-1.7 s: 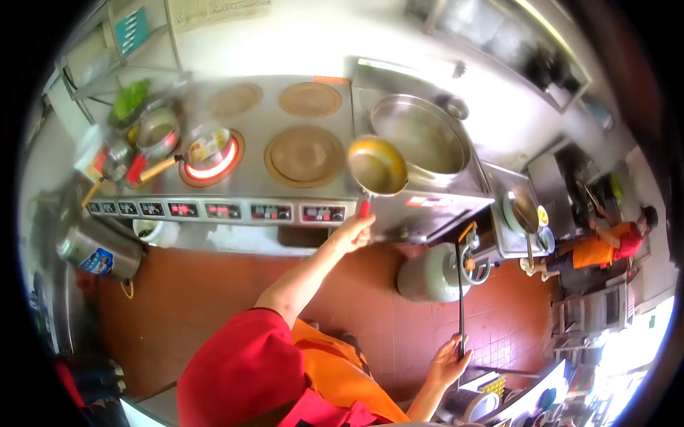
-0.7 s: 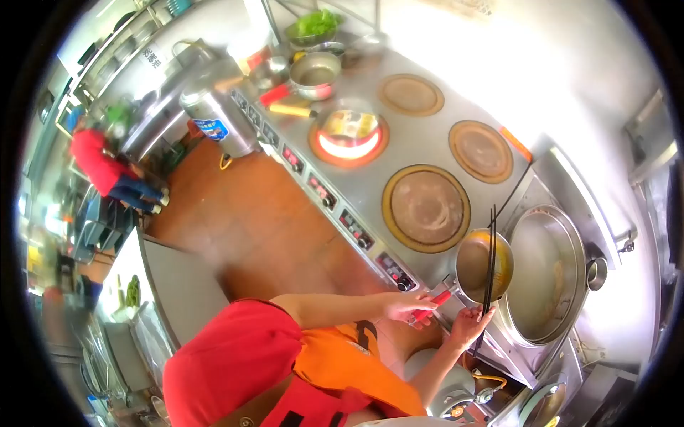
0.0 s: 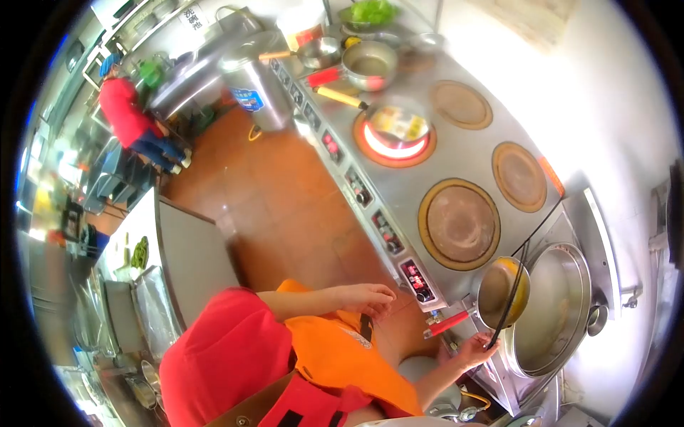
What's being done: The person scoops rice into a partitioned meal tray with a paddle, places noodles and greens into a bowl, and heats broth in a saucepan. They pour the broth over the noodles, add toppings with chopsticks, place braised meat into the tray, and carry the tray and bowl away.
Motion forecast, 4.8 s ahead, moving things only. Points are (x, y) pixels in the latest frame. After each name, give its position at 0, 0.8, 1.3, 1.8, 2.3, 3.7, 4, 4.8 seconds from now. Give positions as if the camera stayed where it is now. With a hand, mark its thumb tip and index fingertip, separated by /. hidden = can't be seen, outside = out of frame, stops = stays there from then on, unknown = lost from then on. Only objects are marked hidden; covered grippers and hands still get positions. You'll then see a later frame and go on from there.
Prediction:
pair of long black chopsticks: (512, 295) (482, 227) (429, 183) (390, 131) (400, 117) (370, 92) (365, 90) (387, 138)
steel saucepan with wooden handle: (397, 125) (397, 125) (397, 125) (402, 105) (405, 95) (406, 77) (411, 84) (411, 84)
yellow and white food pouch: (399, 124) (399, 124) (399, 124) (401, 105) (405, 96) (397, 91) (397, 90) (414, 109)
left hand: (390, 298)/(395, 299) (339, 163)/(338, 172) (343, 153)/(339, 165) (309, 132)/(308, 136) (317, 92)/(318, 95) (374, 40)/(379, 41) (389, 63)/(393, 64) (412, 72)/(412, 71)
right hand: (499, 345)/(499, 340) (448, 292)/(446, 280) (436, 200)/(441, 199) (395, 130)/(402, 131) (410, 111)/(407, 118) (375, 104)/(376, 105) (368, 105)/(370, 111) (376, 172)/(377, 167)

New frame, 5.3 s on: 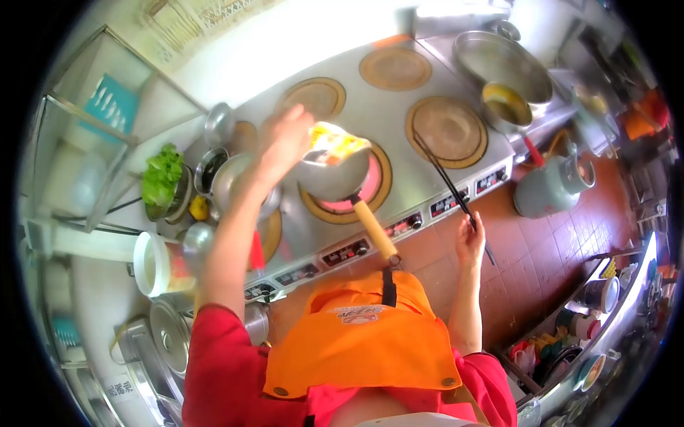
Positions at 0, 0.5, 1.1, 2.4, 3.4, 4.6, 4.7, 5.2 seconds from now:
pair of long black chopsticks: (453, 192) (448, 182) (453, 160) hidden hidden hidden hidden hidden
yellow and white food pouch: (335, 144) (318, 114) (320, 74) outside outside outside outside outside
left hand: (305, 129)/(305, 126) (287, 76)/(287, 73) (298, 41)/(300, 36) outside outside outside outside outside
right hand: (481, 219)/(474, 212) (473, 210)/(468, 206) (425, 224)/(425, 218) outside outside outside outside outside

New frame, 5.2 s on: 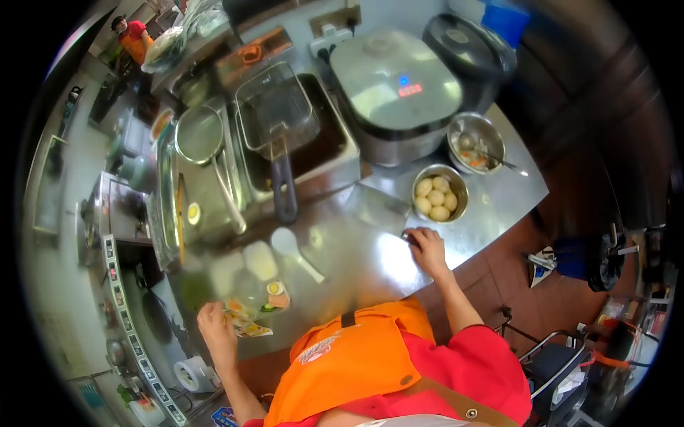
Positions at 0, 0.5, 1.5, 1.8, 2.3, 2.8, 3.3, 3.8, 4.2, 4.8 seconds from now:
yellow and white food pouch: (246, 323) (247, 353) (250, 349) (238, 371) (267, 400) (271, 371) (273, 369) (269, 371) (260, 380) (250, 372)
cleaver with dark handle: (381, 210) (367, 228) (399, 276) (346, 317) (298, 352) (285, 372) (275, 368) (290, 353) (388, 310) (380, 278)
left hand: (227, 317)/(221, 302) (350, 291)/(354, 281) (245, 322)/(242, 313) (246, 361)/(244, 359) (263, 378)/(263, 378) (268, 351)/(268, 349) (271, 347)/(270, 345) (268, 349)/(266, 346) (260, 364)/(260, 361) (250, 361)/(250, 358)
right hand: (415, 245)/(411, 231) (411, 254)/(406, 242) (425, 304)/(424, 287) (380, 348)/(379, 331) (330, 369)/(324, 358) (298, 376)/(291, 371) (285, 372)/(286, 368) (311, 360)/(314, 356) (413, 336)/(411, 323) (405, 306)/(401, 289)

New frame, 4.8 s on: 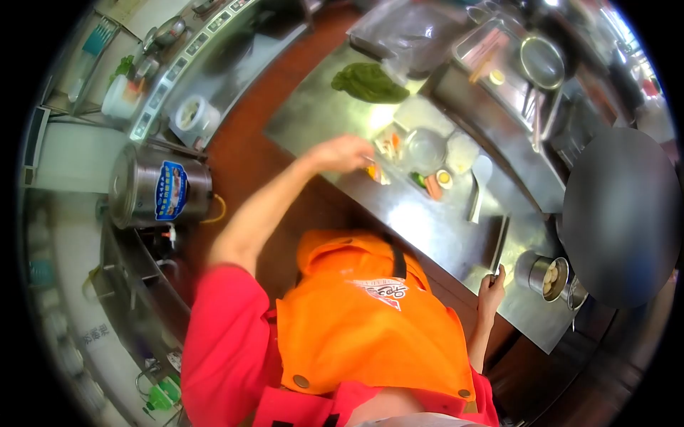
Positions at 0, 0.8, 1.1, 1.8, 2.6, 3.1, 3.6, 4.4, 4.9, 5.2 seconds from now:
yellow and white food pouch: (375, 172) (351, 196) (357, 197) (351, 193) (342, 181) (363, 161) (364, 148) (384, 139) (393, 155) (395, 163)
cleaver with dark handle: (496, 242) (387, 211) (389, 202) (407, 201) (503, 237) (501, 225) stops
left hand: (367, 163)/(366, 160) (362, 182)/(361, 177) (364, 182)/(364, 178) (364, 176)/(362, 174) (346, 166)/(346, 166) (370, 161)/(367, 156) (370, 140)/(371, 138) (363, 103)/(359, 112) (362, 140)/(373, 143) (376, 146)/(385, 153)
right hand: (488, 277)/(499, 265) (412, 230)/(409, 220) (403, 219)/(404, 213) (430, 218)/(434, 215) (489, 272)/(495, 259) (376, 171)/(376, 163) (380, 147)/(380, 140) (413, 157)/(411, 156) (418, 167)/(415, 164) (429, 173)/(427, 167)

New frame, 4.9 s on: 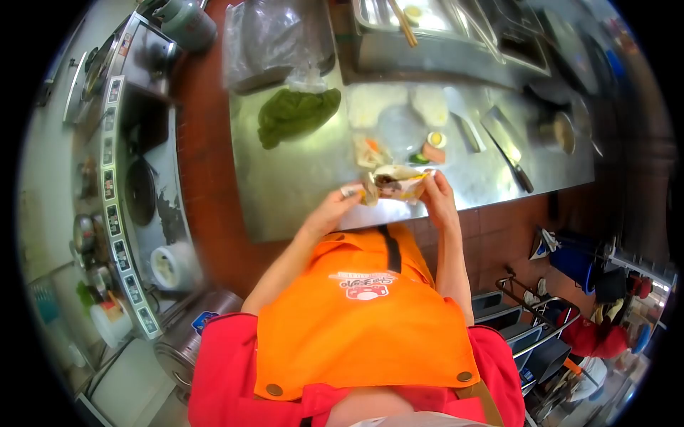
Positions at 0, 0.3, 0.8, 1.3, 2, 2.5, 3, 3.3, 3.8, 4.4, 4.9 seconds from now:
yellow and white food pouch: (397, 184) (408, 193) (428, 160) (419, 141) (415, 155) (438, 160) (435, 147) (427, 159) (452, 155) (553, 216) (586, 252)
left hand: (360, 196)/(368, 187) (382, 195)/(391, 190) (395, 157)/(404, 154) (385, 137)/(397, 140) (382, 150)/(392, 149) (416, 164)/(426, 171) (439, 175)/(442, 172) (436, 186)/(438, 182) (430, 202)/(425, 197) (521, 208)/(523, 203) (576, 237)/(574, 232)
right hand: (426, 176)/(419, 173) (442, 176)/(434, 170) (453, 141)/(447, 137) (441, 129)/(432, 130) (431, 135)/(421, 133) (456, 149)/(453, 137) (443, 128)/(433, 116) (436, 141)/(423, 128) (476, 149)/(480, 140) (560, 225)/(562, 225) (588, 265)/(589, 264)

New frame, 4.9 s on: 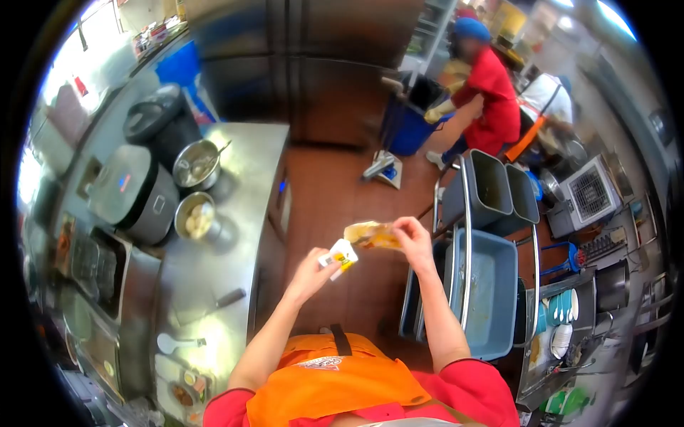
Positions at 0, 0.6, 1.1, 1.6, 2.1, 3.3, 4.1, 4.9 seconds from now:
yellow and white food pouch: (371, 236) (422, 129) (437, 91) hidden hidden hidden hidden hidden
partitioned steel meal tray: (183, 392) (183, 392) (183, 392) (183, 392) (183, 392) (232, 417) outside hidden
left hand: (337, 267)/(334, 260) (375, 140)/(370, 125) (344, 139)/(339, 137) (339, 151)/(331, 150) (349, 286)/(340, 291) (227, 422)/(228, 413) outside unknown
right hand: (394, 231)/(395, 228) (439, 123)/(440, 123) (446, 88)/(447, 88) (415, 124)/(418, 124) (342, 217)/(352, 221) (233, 385)/(222, 370) outside outside

